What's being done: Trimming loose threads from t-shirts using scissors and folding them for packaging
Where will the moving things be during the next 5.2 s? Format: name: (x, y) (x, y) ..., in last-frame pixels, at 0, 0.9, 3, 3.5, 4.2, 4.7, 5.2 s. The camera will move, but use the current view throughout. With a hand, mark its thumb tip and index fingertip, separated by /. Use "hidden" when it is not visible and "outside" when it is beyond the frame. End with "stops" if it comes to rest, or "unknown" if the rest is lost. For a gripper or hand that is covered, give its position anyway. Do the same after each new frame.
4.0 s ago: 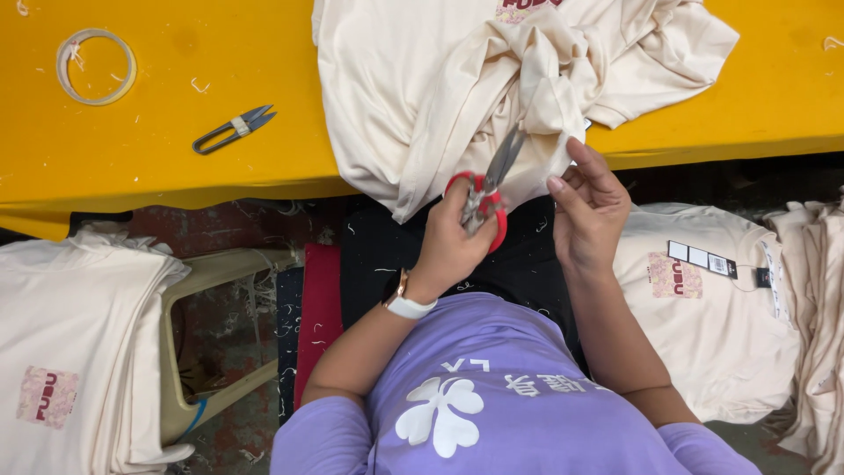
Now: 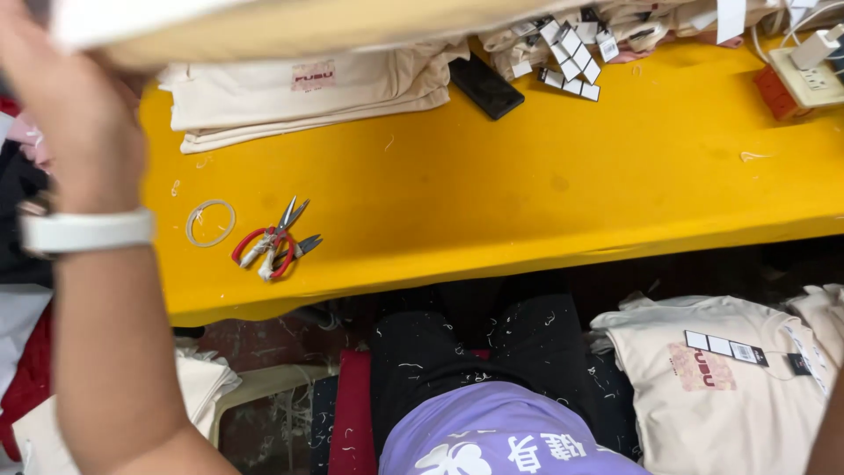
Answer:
cream FUBU t-shirt: (356, 26) (490, 185) hidden (450, 119) (452, 131) (465, 152) (448, 162)
left hand: (128, 30)/(100, 19) (350, 336)/(334, 327) unknown
right hand: (836, 27)/(810, 30) (674, 302)/(678, 299) unknown

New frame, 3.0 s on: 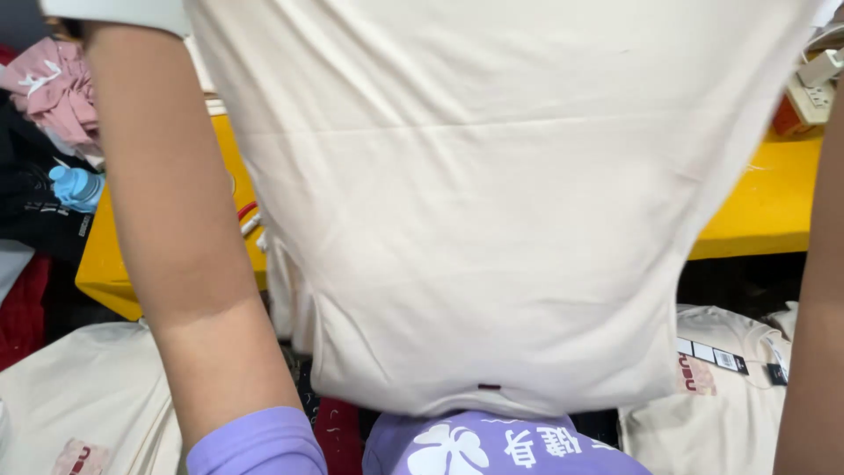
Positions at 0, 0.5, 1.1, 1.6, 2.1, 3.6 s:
cream FUBU t-shirt: hidden (468, 109) (469, 121) (480, 143) (465, 151) (500, 167)

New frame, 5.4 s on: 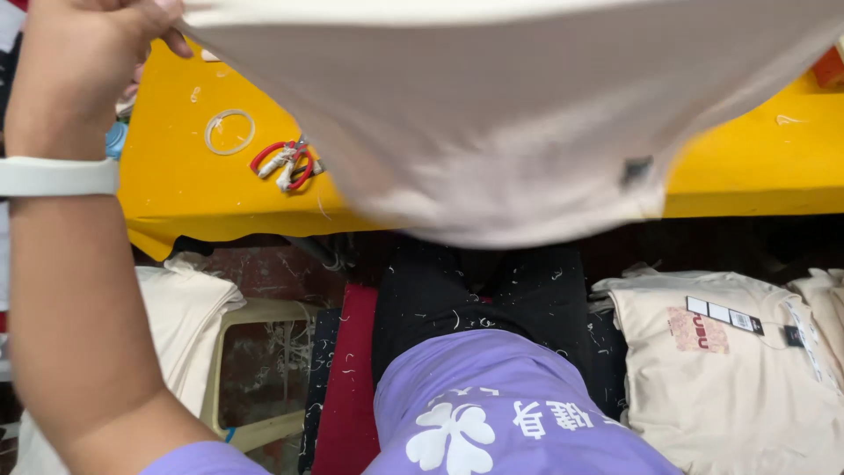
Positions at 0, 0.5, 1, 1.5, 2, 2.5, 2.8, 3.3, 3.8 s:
cream FUBU t-shirt: (501, 99) (412, 180) outside stops
cream FUBU t-shirt with hang tag: (725, 363) (725, 363) (725, 363) (725, 363) (725, 363) (725, 363) (725, 363) (725, 363) (811, 361)
left hand: (173, 13)/(178, 32) (62, 40)/(50, 26) outside (282, 77)/(279, 58) (550, 40)/outside (554, 41)/outside (631, 244)/(636, 234) (612, 337)/(610, 330) (671, 292)/(686, 286)

